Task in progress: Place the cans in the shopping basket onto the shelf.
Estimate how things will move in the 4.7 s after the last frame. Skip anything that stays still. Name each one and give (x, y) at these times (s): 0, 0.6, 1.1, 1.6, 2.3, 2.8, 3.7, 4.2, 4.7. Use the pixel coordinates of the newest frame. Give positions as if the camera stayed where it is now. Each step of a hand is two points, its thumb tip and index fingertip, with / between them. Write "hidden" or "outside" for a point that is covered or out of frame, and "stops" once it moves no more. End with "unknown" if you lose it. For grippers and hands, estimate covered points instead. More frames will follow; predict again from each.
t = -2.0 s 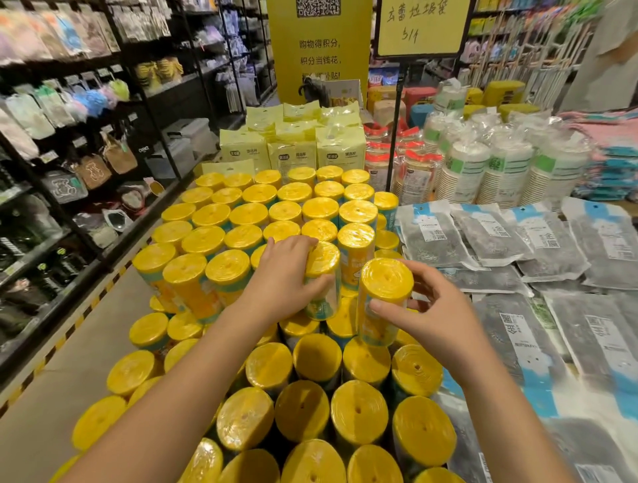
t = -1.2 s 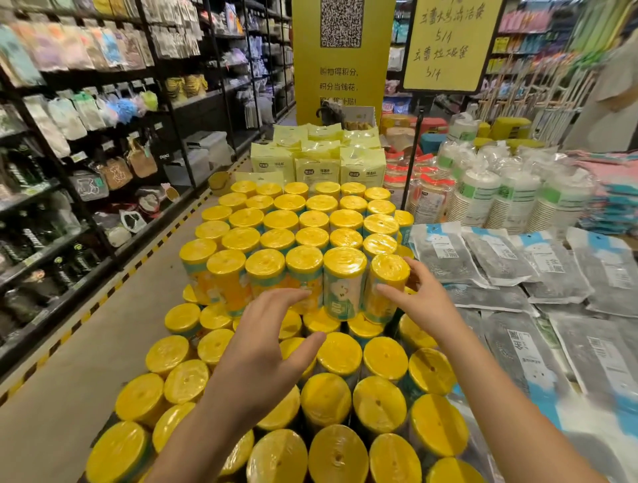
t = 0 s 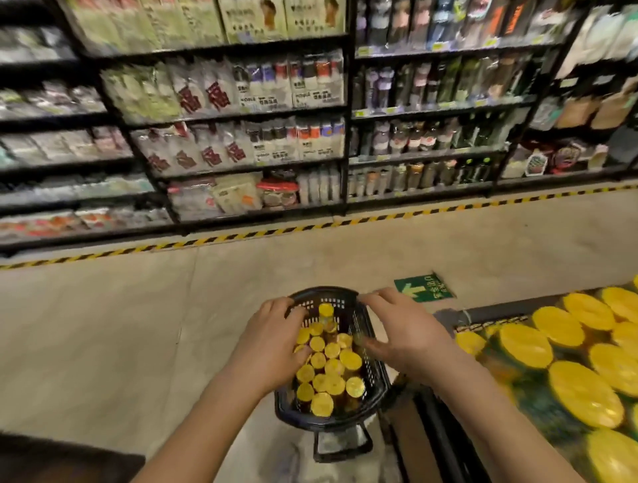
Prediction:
teal can with yellow top: (322, 404) (322, 404) (322, 404) (325, 405) (307, 375) (300, 327) (340, 134) (492, 186) outside
orange can with yellow top: (335, 385) (335, 385) (335, 385) (335, 385) (329, 390) (333, 344) (446, 158) outside outside
left hand: (315, 342)/(309, 305) (292, 331)/(293, 311) (318, 394)/(316, 377) (333, 415)/(319, 392) (312, 389)/(305, 359) (305, 344)/(299, 313) (353, 122)/(349, 95) (516, 180)/(523, 126) outside
right hand: (356, 332)/(355, 288) (330, 325)/(333, 300) (339, 376)/(341, 356) (340, 400)/(337, 377) (337, 403)/(331, 380) (330, 354)/(338, 330) (445, 128)/(483, 111) outside unknown

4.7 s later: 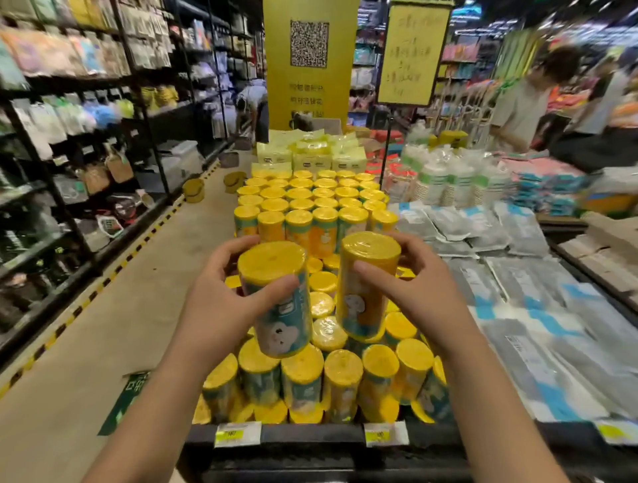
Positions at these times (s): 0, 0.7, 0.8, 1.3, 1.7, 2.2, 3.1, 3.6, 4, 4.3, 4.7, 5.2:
teal can with yellow top: (277, 298) (313, 252) (297, 250) (251, 244) (245, 245) (246, 247) (244, 247) (248, 240) stops
orange can with yellow top: (366, 286) (370, 246) (357, 244) (308, 242) (293, 243) (279, 248) (275, 252) (277, 247) stops
left hand: (290, 282)/(260, 232) (332, 234)/(307, 205) (315, 232)/(289, 206) (267, 227)/(243, 209) (257, 230)/(235, 212) (261, 234)/(236, 213) (259, 239)/(232, 220) (241, 281)/(199, 261) (127, 439)/(70, 424) outside outside outside
right hand: (363, 265)/(378, 234) (368, 238)/(377, 213) (355, 238)/(363, 212) (303, 235)/(315, 213) (287, 236)/(300, 213) (270, 238)/(283, 219) (267, 241)/(285, 217) (243, 257)/(243, 220) (152, 415)/(123, 379) outside outside outside

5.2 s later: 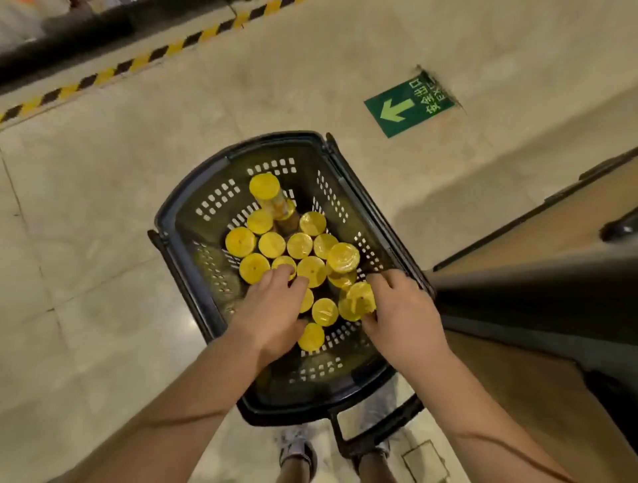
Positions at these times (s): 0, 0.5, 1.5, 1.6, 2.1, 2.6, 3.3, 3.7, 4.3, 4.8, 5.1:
orange can with teal band and yellow top: (343, 261) (343, 261) (280, 262) (274, 261) (144, 149) hidden hidden hidden hidden hidden hidden
orange can with yellow top: (359, 300) (359, 300) (351, 303) (350, 300) (376, 234) hidden hidden hidden hidden hidden hidden
left hand: (308, 317)/(306, 276) (334, 286)/(344, 243) (302, 278)/(267, 241) (297, 276)/(258, 239) (236, 203)/(132, 68) unknown
right hand: (366, 324)/(371, 294) (363, 335)/(364, 307) (354, 315)/(355, 283) (347, 313)/(354, 284) (348, 275)/(394, 167) unknown

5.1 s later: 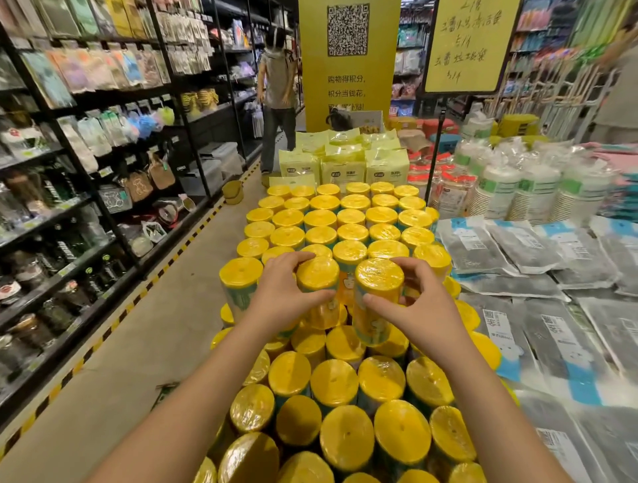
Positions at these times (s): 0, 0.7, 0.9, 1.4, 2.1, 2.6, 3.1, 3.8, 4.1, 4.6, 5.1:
orange can with yellow top: (376, 300) (353, 295) (354, 292) (350, 288) hidden hidden hidden hidden hidden hidden hidden
left hand: (336, 290)/(314, 250) (327, 298)/(319, 266) (325, 299)/(316, 268) (299, 320)/(290, 279) outside outside outside outside outside outside outside
right hand: (366, 297)/(392, 257) (343, 298)/(365, 265) (344, 293)/(366, 262) (333, 305)/(346, 253) outside outside outside outside outside outside outside

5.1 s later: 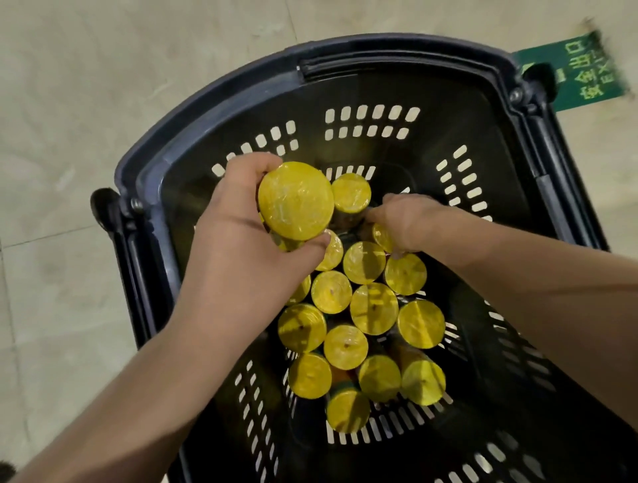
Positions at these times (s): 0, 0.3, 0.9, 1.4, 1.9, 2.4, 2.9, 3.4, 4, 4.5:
orange can with teal band and yellow top: (295, 202) (297, 209) (280, 171) hidden hidden hidden hidden hidden hidden hidden
orange can with yellow top: (382, 235) (382, 234) (432, 195) hidden hidden hidden hidden hidden hidden hidden
left hand: (332, 241)/(291, 165) (334, 248)/(290, 172) (348, 235)/(255, 99) unknown
right hand: (399, 256)/(366, 217) (389, 255)/(369, 213) (415, 228)/(442, 138) unknown

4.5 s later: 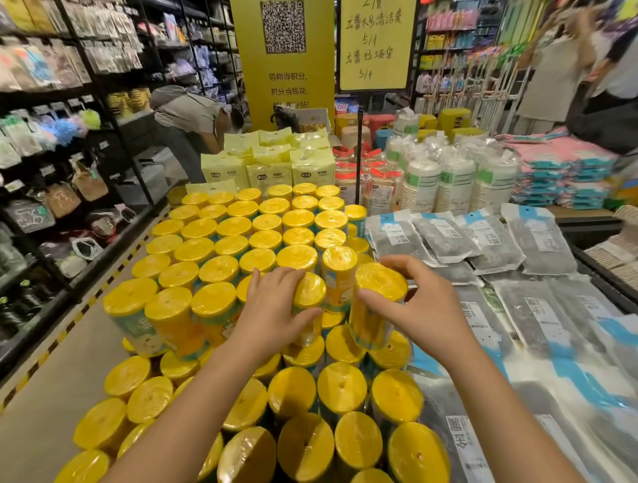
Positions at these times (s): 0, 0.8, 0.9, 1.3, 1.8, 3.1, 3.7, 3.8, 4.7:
orange can with teal band and yellow top: (307, 307) (290, 306) (285, 306) (285, 306) hidden hidden hidden hidden hidden
orange can with yellow top: (375, 305) (338, 306) (336, 307) (333, 311) hidden hidden hidden hidden hidden
left hand: (322, 304)/(304, 264) (301, 326)/(287, 288) (294, 326)/(281, 287) (210, 379)/(193, 339) outside outside outside outside outside
right hand: (362, 293)/(380, 257) (320, 302)/(347, 272) (320, 305)/(346, 270) (229, 377)/(222, 323) outside outside outside outside outside

